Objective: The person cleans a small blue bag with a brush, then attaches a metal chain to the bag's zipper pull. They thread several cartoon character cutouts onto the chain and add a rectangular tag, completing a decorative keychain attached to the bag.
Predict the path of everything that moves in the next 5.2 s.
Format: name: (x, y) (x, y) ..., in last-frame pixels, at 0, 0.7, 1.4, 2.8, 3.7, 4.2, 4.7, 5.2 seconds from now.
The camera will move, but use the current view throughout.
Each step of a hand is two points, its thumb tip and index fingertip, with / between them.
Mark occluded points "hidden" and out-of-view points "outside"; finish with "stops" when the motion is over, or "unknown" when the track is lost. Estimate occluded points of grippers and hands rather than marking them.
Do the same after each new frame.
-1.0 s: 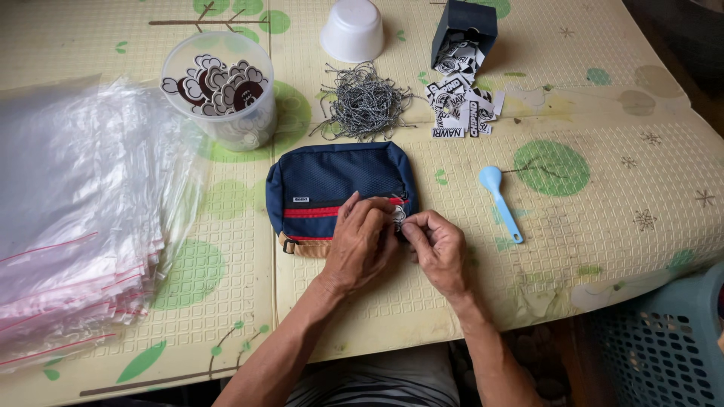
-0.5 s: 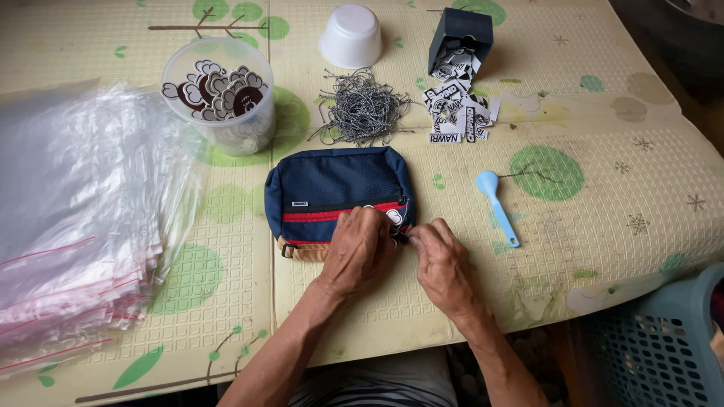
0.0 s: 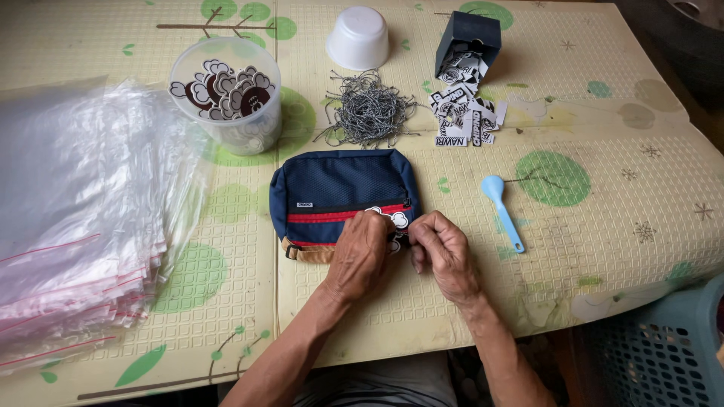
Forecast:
brown and white cartoon bear cutout: (393, 225) (393, 224) (378, 231) stops
rectangular NAWRI label: (451, 141) (451, 141) (451, 141) (356, 162) (350, 171) (348, 166) (348, 168) (355, 195)
left hand: (389, 236)/(389, 233) (387, 235)/(389, 226) (331, 220)/(298, 195) (343, 155)/(341, 150) (336, 163)/(339, 159) (330, 158)/(338, 154) (330, 161)/(338, 156) (351, 185)/(346, 167)
right hand: (419, 224)/(414, 240) (423, 225)/(422, 235) (461, 153)/(466, 149) (354, 161)/(358, 150) (364, 167)/(360, 161) (368, 160)/(364, 156) (369, 164)/(365, 160) (354, 173)/(350, 161)

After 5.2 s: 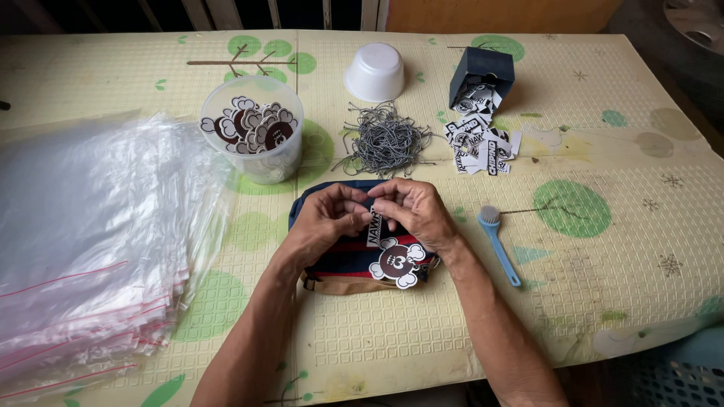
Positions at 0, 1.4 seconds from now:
rectangular NAWRI label: (374, 227) (359, 225)
left hand: (370, 217)/(365, 199) (312, 191)/(309, 191)
right hand: (374, 205)/(369, 193) (366, 216)/(367, 211)

